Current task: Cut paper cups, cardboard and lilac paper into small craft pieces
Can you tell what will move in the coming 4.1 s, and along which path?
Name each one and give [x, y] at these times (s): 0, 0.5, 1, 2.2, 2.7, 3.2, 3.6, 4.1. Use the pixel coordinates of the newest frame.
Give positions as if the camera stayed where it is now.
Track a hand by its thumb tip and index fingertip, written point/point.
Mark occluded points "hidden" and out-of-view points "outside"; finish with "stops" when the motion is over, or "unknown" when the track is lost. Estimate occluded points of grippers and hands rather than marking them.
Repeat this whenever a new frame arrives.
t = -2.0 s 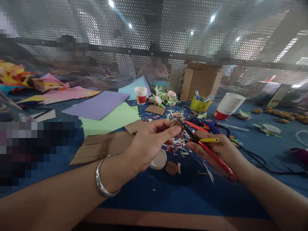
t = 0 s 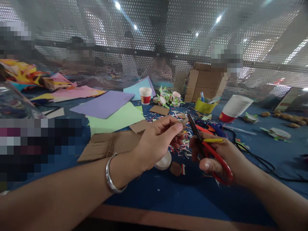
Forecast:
left hand: [185, 124]/[185, 131] [187, 127]/[186, 132] [188, 129]/[185, 135] [191, 132]/[188, 141] [191, 130]/[187, 135] [190, 129]/[185, 137] [192, 135]/[187, 142] [193, 137]/[188, 143]
right hand: [200, 166]/[192, 150] [206, 177]/[194, 156] [192, 170]/[196, 156] [189, 150]/[204, 158] [191, 149]/[196, 150] [196, 172]/[194, 150] [191, 165]/[199, 153] [190, 156]/[202, 158]

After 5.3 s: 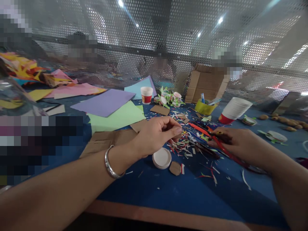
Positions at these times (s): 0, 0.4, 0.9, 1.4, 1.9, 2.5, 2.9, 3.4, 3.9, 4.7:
red and yellow scissors: hidden [218, 165] [218, 166] [229, 184] stops
small round cardboard piece: [177, 128] [174, 126] [177, 125] [180, 130] [183, 145] [183, 141] [179, 151] [179, 159] stops
white paper cup base: [162, 158] [162, 158] [162, 158] [162, 158] [162, 158] [163, 149] [162, 144] [173, 144] [171, 145] [177, 137]
left hand: [185, 129]/[182, 131] [179, 123]/[176, 124] [177, 125]/[176, 123] [184, 126]/[176, 129] [177, 179]/[173, 149] [167, 157]/[170, 143] [166, 151]/[167, 144] [184, 151]/[174, 141] [180, 152]/[172, 141] [185, 148]/[178, 132]

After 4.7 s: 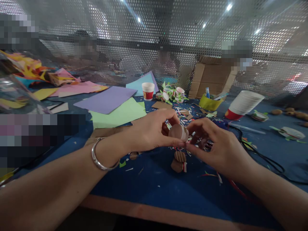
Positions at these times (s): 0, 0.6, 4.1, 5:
white paper cup base: [179, 134] [183, 136] hidden [173, 142]
lilac paper sheet: [107, 99] [107, 99] [242, 58] [199, 82]
left hand: [187, 146]/[179, 128] [184, 152]/[185, 128] [197, 143]/[206, 137] [162, 94]/[162, 88]

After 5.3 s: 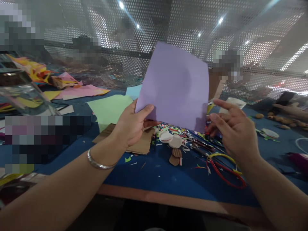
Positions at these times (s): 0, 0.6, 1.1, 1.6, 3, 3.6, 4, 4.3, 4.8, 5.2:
lilac paper sheet: [176, 89] [161, 130] [164, 148] [164, 148] [165, 146] stops
left hand: [158, 106]/[155, 99] [145, 147]/[137, 130] [155, 191]/[161, 179] [166, 189]/[172, 179] [164, 182]/[165, 189] [158, 172]/[149, 182] [153, 173]/[146, 182] [150, 175]/[142, 181] [142, 173]/[128, 181] [140, 176]/[168, 181]
right hand: [210, 114]/[211, 103] [208, 162]/[198, 152] [212, 183]/[199, 179] [214, 187]/[200, 184] [193, 186]/[189, 187] [189, 174]/[190, 182] stops

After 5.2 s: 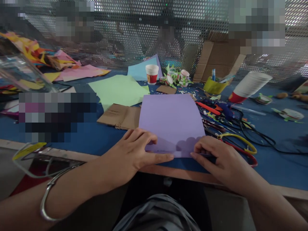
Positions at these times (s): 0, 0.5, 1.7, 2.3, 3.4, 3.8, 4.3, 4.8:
lilac paper sheet: [171, 124] [170, 123] [172, 122] [172, 122] [177, 128] [175, 125] [177, 118] [177, 121]
left hand: [146, 152]/[174, 157] [164, 168]/[173, 167] [175, 178]/[192, 154] [173, 174]/[192, 154] [174, 169]/[182, 152] [195, 162]/[191, 157] [192, 158]/[188, 157] [192, 163]/[197, 165]
right hand: [194, 151]/[198, 157] [194, 152]/[198, 157] [205, 170]/[198, 155] [206, 174]/[199, 155] [216, 170]/[212, 167] [215, 164]/[210, 165] [211, 163]/[209, 163] [210, 164]/[208, 162]

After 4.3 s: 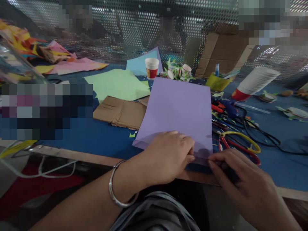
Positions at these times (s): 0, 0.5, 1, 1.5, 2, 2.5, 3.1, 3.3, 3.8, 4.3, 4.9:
lilac paper sheet: [178, 116] [178, 119] [175, 122] [176, 123] [178, 122] [177, 124] [176, 122] [176, 120] [177, 121] [177, 124] [155, 113]
left hand: [193, 158]/[189, 157] [193, 164]/[198, 166] [203, 184]/[201, 171] [178, 189]/[191, 165] [141, 171]/[156, 149] [174, 195]/[179, 156] [181, 186]/[190, 159] [179, 181]/[190, 160] [138, 168]/[154, 145] [139, 149]/[137, 129] [127, 146]/[113, 122]
right hand: [213, 164]/[210, 163] [212, 164]/[209, 162] [216, 177]/[207, 163] [208, 178]/[205, 161] [211, 178]/[206, 161] [207, 178]/[204, 161] [199, 182]/[195, 162] [199, 182]/[196, 162] [196, 178]/[196, 160] [207, 179]/[201, 165] [224, 167]/[225, 149]

